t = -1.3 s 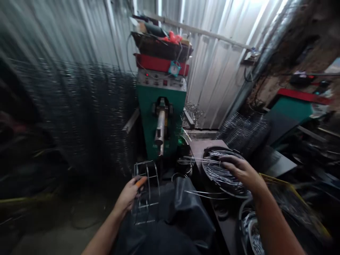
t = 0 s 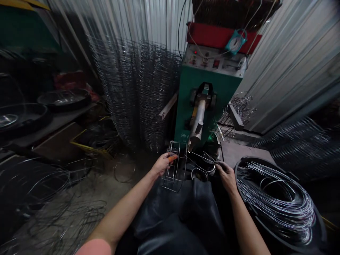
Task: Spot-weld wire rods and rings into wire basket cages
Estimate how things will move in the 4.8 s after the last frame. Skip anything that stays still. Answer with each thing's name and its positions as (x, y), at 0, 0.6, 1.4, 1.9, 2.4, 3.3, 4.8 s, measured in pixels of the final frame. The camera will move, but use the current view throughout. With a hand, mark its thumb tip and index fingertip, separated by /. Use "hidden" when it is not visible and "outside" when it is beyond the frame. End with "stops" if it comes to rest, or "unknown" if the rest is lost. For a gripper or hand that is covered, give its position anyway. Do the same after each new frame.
curved wire basket: (175, 166) (177, 168) (177, 167) (177, 166) (180, 166) (179, 159) (182, 196)
U-shaped wire handle: (205, 159) (203, 161) (204, 157) (206, 158) (206, 160) (200, 152) (216, 182)
left hand: (178, 156)/(176, 157) (179, 158)/(177, 158) (181, 155)/(178, 155) (182, 153)/(178, 154) (184, 154)/(181, 154) (183, 147)/(179, 148) (158, 179)/(169, 180)
right hand: (216, 164)/(214, 163) (213, 163)/(211, 162) (213, 160)/(212, 159) (221, 163)/(219, 160) (212, 167)/(210, 165) (204, 155)/(202, 154) unknown

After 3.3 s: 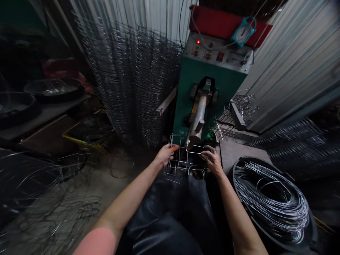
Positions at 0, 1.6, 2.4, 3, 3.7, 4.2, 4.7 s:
curved wire basket: (177, 158) (179, 196) (177, 180) (174, 168) (179, 166) stops
U-shaped wire handle: (199, 151) (214, 183) (209, 171) (197, 165) (199, 158) stops
left hand: (181, 146)/(177, 147) (153, 179)/(166, 180) (180, 186)/(174, 172) (175, 166)/(170, 159) (180, 157)/(175, 155) stops

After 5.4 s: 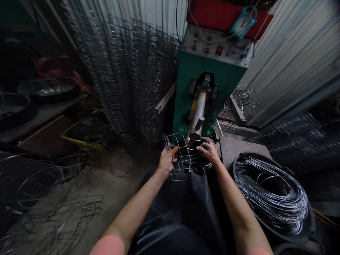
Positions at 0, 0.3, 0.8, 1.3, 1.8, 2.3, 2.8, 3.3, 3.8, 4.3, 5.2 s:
curved wire basket: (179, 157) (179, 156) (165, 170) (165, 224) (178, 240) (177, 247) (178, 238) (180, 228) (181, 227) (180, 224) (176, 223)
U-shaped wire handle: (198, 148) (198, 148) (201, 163) (180, 170) (189, 152) (187, 157) (187, 153) (187, 150) (187, 150) (187, 149) (185, 148)
left hand: (179, 147)/(173, 146) (179, 144)/(174, 144) (156, 165)/(159, 160) (143, 165)/(143, 143) (178, 151)/(180, 146) (179, 159)/(179, 157) (178, 155)/(181, 151) (179, 150)/(181, 149) stops
right hand: (196, 146)/(199, 150) (196, 144)/(199, 147) (215, 170)/(215, 161) (207, 175)/(205, 177) (206, 157)/(202, 154) (198, 161)/(196, 161) (196, 158)/(192, 154) (196, 153)/(193, 151) stops

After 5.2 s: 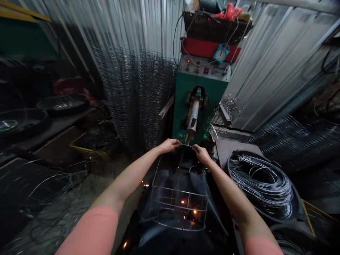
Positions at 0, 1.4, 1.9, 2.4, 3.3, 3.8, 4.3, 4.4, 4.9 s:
curved wire basket: (180, 208) (174, 209) (172, 209) (171, 188) (165, 182) (169, 178) (168, 173) (168, 172) (170, 170)
U-shaped wire handle: (184, 145) (186, 149) (184, 149) (197, 164) (188, 159) (188, 154) (186, 151) stops
short wire rod: hidden hidden hidden hidden (193, 158) (191, 154) (189, 150) (188, 148) (188, 147)
left hand: (179, 146)/(181, 145) (145, 204)/(152, 214) (146, 210)/(151, 207) (170, 197)/(161, 183) (165, 186)/(157, 178) (166, 178)/(161, 174) (167, 171)/(160, 168) (167, 169)/(160, 166) (170, 168)/(162, 166)

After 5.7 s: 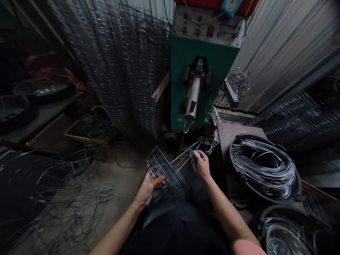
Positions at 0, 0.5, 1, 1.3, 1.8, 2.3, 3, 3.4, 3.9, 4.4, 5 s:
curved wire basket: (167, 172) (167, 179) (168, 172) (168, 166) (168, 161) (166, 159) (172, 173) (169, 180) (166, 168) (167, 171) (157, 168)
U-shaped wire handle: (191, 149) (192, 149) (190, 140) (190, 136) (189, 133) (184, 133) (185, 137) (198, 149) (199, 145) (193, 146) (185, 144)
short wire rod: (192, 151) (191, 152) (189, 142) (189, 138) (189, 134) hidden hidden hidden hidden hidden hidden
left hand: (164, 176)/(158, 168) (188, 163)/(184, 152) (187, 150)/(184, 147) (186, 144)/(182, 142) (186, 139)/(182, 138) (184, 137)/(179, 136) (163, 197)/(170, 171) (155, 199)/(163, 200) (165, 171)/(162, 168) (163, 173)/(161, 170) (156, 176)/(154, 172)
right hand: (194, 151)/(194, 157) (192, 152)/(192, 158) (191, 141)/(191, 148) (190, 137)/(190, 143) (191, 137)/(190, 139) (185, 163)/(183, 165) (191, 167)/(186, 167) (208, 184)/(202, 178) (270, 248)/(271, 247) (278, 241)/(277, 242) (194, 150)/(194, 156)

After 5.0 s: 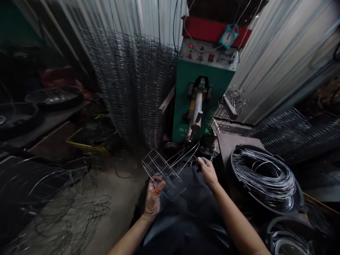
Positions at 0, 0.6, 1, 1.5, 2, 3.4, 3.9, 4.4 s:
curved wire basket: (163, 175) (169, 169) (172, 167) (172, 163) (168, 163) hidden hidden hidden
U-shaped wire handle: (189, 152) (191, 148) (191, 145) (190, 141) (184, 144) hidden hidden hidden
short wire rod: (195, 158) (192, 149) (191, 144) (192, 142) hidden hidden hidden hidden
left hand: (162, 183)/(159, 179) (165, 173)/(162, 170) (167, 167)/(166, 166) (169, 163)/(166, 162) (169, 163)/(164, 164) unknown
right hand: (198, 157)/(198, 164) (194, 149)/(193, 155) (194, 144)/(193, 149) (194, 146)/(192, 148) (186, 167)/(183, 168) unknown

